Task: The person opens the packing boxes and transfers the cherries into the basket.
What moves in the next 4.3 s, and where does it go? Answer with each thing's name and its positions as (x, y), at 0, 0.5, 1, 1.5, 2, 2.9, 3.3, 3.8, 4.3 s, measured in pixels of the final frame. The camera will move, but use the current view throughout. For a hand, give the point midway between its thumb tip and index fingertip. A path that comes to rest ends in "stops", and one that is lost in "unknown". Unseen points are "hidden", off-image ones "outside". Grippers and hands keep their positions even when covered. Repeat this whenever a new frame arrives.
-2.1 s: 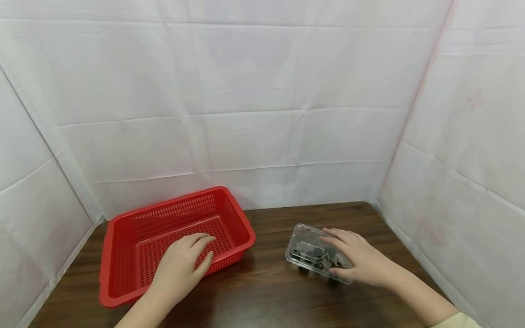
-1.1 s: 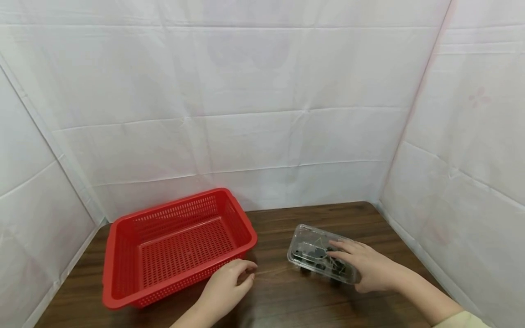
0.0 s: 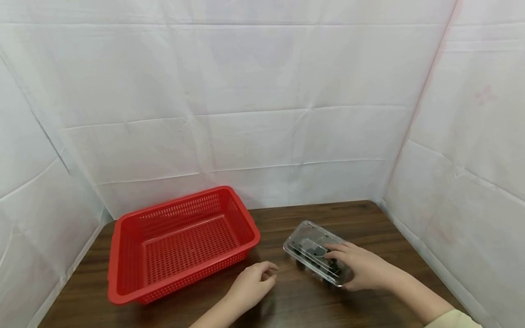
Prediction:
clear plastic clamshell box: (317, 253) (312, 253) (307, 252) (303, 252) (301, 252) (299, 250) (298, 253) (298, 255) (298, 257)
left hand: (280, 269) (285, 271) (290, 275) (292, 278) (298, 282) (286, 274) (278, 270) (274, 265) (271, 261)
right hand: (332, 267) (321, 266) (316, 266) (313, 265) (308, 265) (303, 267) (303, 272) (301, 277) (298, 278)

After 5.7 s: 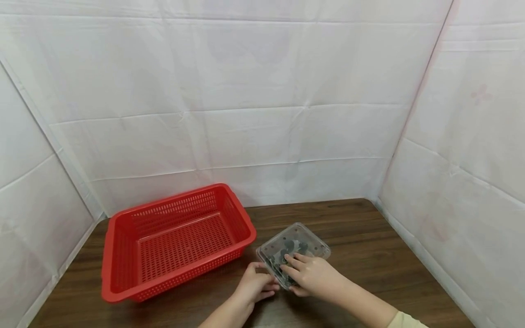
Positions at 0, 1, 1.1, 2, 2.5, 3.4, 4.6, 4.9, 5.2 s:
left hand: (273, 267) (279, 274) (279, 274) (283, 277) (279, 272) (278, 266) (274, 265) (275, 268) (273, 271)
right hand: (287, 272) (282, 267) (282, 266) (279, 262) (281, 265) (281, 266) (282, 261) (285, 261) (290, 261)

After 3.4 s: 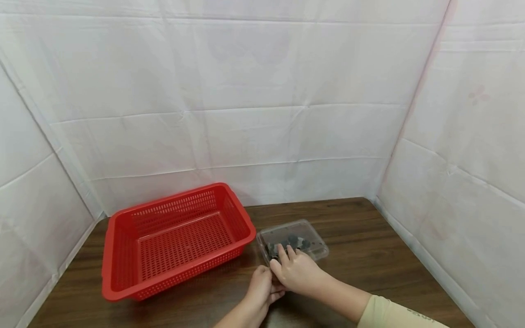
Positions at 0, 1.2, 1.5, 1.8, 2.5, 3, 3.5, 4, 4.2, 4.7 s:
clear plastic clamshell box: (292, 247) (293, 249) (291, 251) (289, 252) stops
left hand: (278, 265) (274, 263) (274, 267) (273, 270) stops
right hand: (280, 265) (282, 260) (285, 260) (290, 259) (304, 257) (306, 255) (305, 256) (306, 255) stops

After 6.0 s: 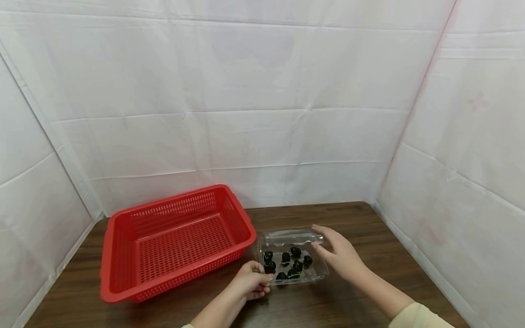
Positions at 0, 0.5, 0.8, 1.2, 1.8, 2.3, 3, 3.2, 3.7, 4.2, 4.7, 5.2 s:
clear plastic clamshell box: (292, 258) (292, 257) (293, 255) (293, 253) (291, 247) stops
left hand: (270, 270) (270, 270) (270, 270) (270, 269) (270, 269) (270, 269) (269, 263) (264, 263) (254, 263) (246, 254) (218, 241) (173, 235)
right hand: (312, 232) (314, 227) (316, 225) (314, 228) (315, 229) (311, 234) (308, 237) (303, 239) (293, 243) (285, 245) (278, 246) (274, 248)

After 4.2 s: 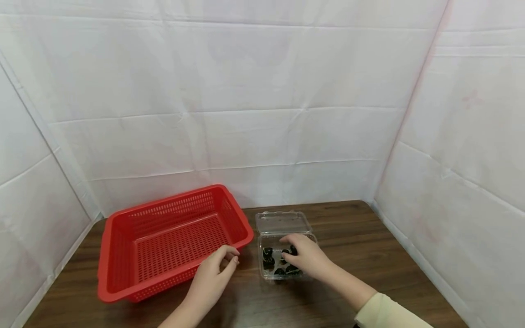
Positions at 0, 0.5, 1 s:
left hand: (243, 253) (215, 241) (170, 235)
right hand: (283, 244) (275, 245) (271, 247)

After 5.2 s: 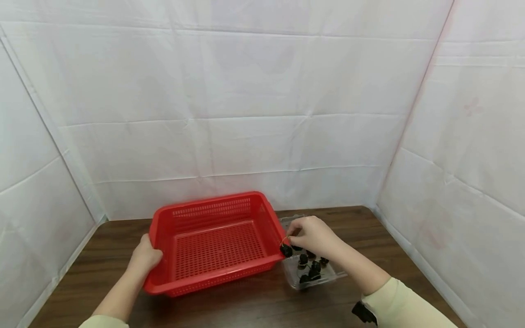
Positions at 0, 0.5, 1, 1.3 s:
pair of dark cherries on a stem: (290, 247) (279, 236) (269, 230) hidden
right hand: (290, 237) (280, 225) (270, 221) unknown

